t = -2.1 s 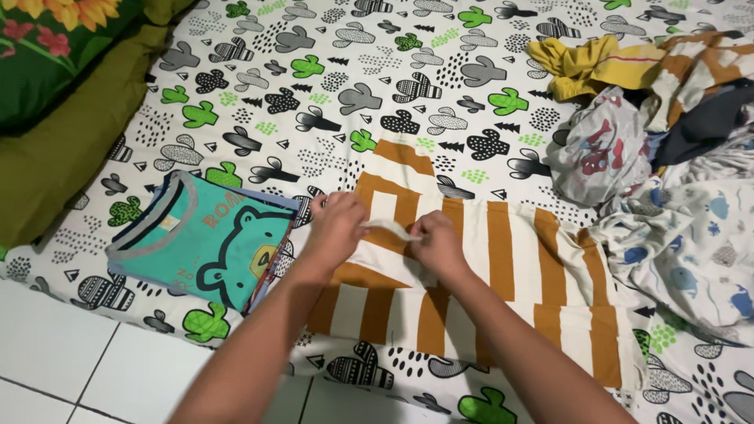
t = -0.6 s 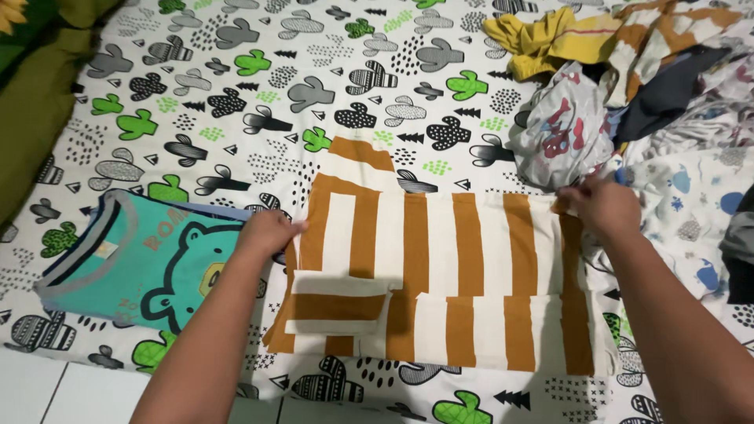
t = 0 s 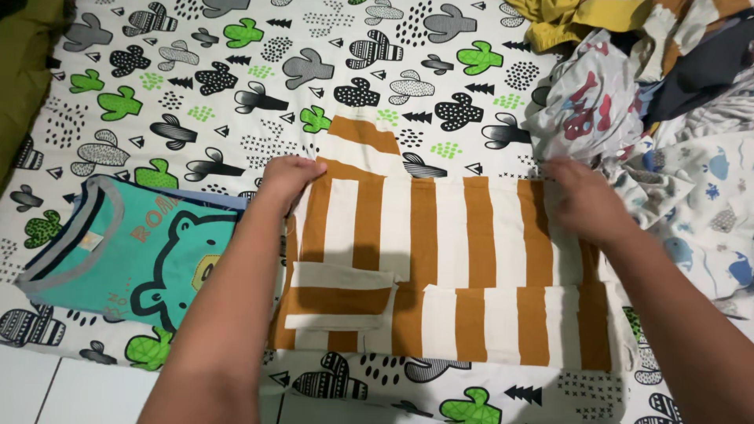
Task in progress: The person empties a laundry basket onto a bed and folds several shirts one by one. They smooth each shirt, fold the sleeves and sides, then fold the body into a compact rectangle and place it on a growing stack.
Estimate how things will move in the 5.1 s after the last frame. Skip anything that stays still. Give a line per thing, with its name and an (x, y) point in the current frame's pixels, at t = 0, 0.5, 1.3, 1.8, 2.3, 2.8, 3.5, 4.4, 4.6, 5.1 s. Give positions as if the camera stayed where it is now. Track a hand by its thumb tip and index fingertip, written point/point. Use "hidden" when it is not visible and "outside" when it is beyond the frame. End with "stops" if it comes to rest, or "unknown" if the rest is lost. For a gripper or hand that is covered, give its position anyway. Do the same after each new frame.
orange and white striped shirt: (448, 265) (438, 276) (459, 288) (465, 293) (445, 289) (451, 292) (500, 310) (429, 304) (423, 296) (435, 289)
left hand: (323, 172)/(315, 173) (291, 201)/(283, 157) (316, 227)/(283, 197) (301, 278)/(290, 240) (362, 270)/(353, 232) (465, 302)/(455, 259) (605, 296)/(606, 288) (361, 273)/(363, 251) (420, 303)/(414, 268) (428, 293)/(374, 266)
right hand: (566, 200)/(551, 169) (604, 231)/(604, 224) (386, 241)/(401, 241) (398, 291)/(402, 281) (510, 274)/(536, 243) (571, 299)/(598, 311) (743, 283)/(713, 246) (467, 284)/(491, 252) (423, 309)/(438, 276) (485, 302)/(497, 286)

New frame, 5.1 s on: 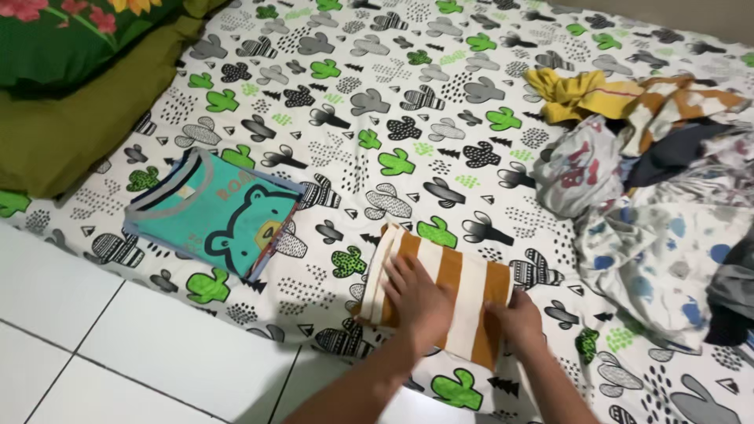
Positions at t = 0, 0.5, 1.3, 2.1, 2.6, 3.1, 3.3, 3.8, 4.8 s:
orange and white striped shirt: (445, 292) (467, 233) (445, 273) (275, 205) (221, 205) (210, 207) (215, 217) stops
white garment with blue whale print: (654, 265) (654, 265) (654, 265) (654, 265) (654, 265) (654, 265) (654, 265) (680, 251) (522, 279)
left hand: (443, 281)/(403, 254) (391, 208)/(439, 211) (418, 262)/(414, 239) (235, 211)/(203, 190) (189, 225)/(161, 208) (256, 220)/(231, 197) (313, 211)/(302, 187) (516, 250)/(524, 230) (468, 249)/(463, 242)
right hand: (488, 302)/(498, 294) (480, 315)/(440, 285) (464, 273)/(463, 255) (283, 188)/(265, 159) (280, 195)/(276, 174) (318, 216)/(322, 195) (375, 218)/(380, 191) (603, 281)/(641, 256) (552, 314)/(572, 296)

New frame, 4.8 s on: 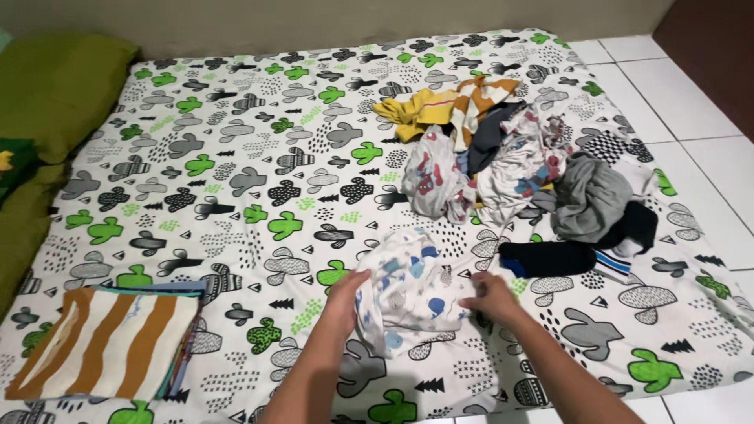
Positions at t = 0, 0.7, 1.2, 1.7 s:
white garment with blue whale print: (406, 292) (381, 316) (408, 285) (385, 301)
left hand: (366, 278)/(363, 272) (387, 286)/(390, 273) (370, 247)/(367, 240) (303, 262)/(305, 244)
right hand: (461, 307)/(474, 282) (426, 274)/(420, 260) (474, 221)/(468, 222) (458, 233)/(455, 204)

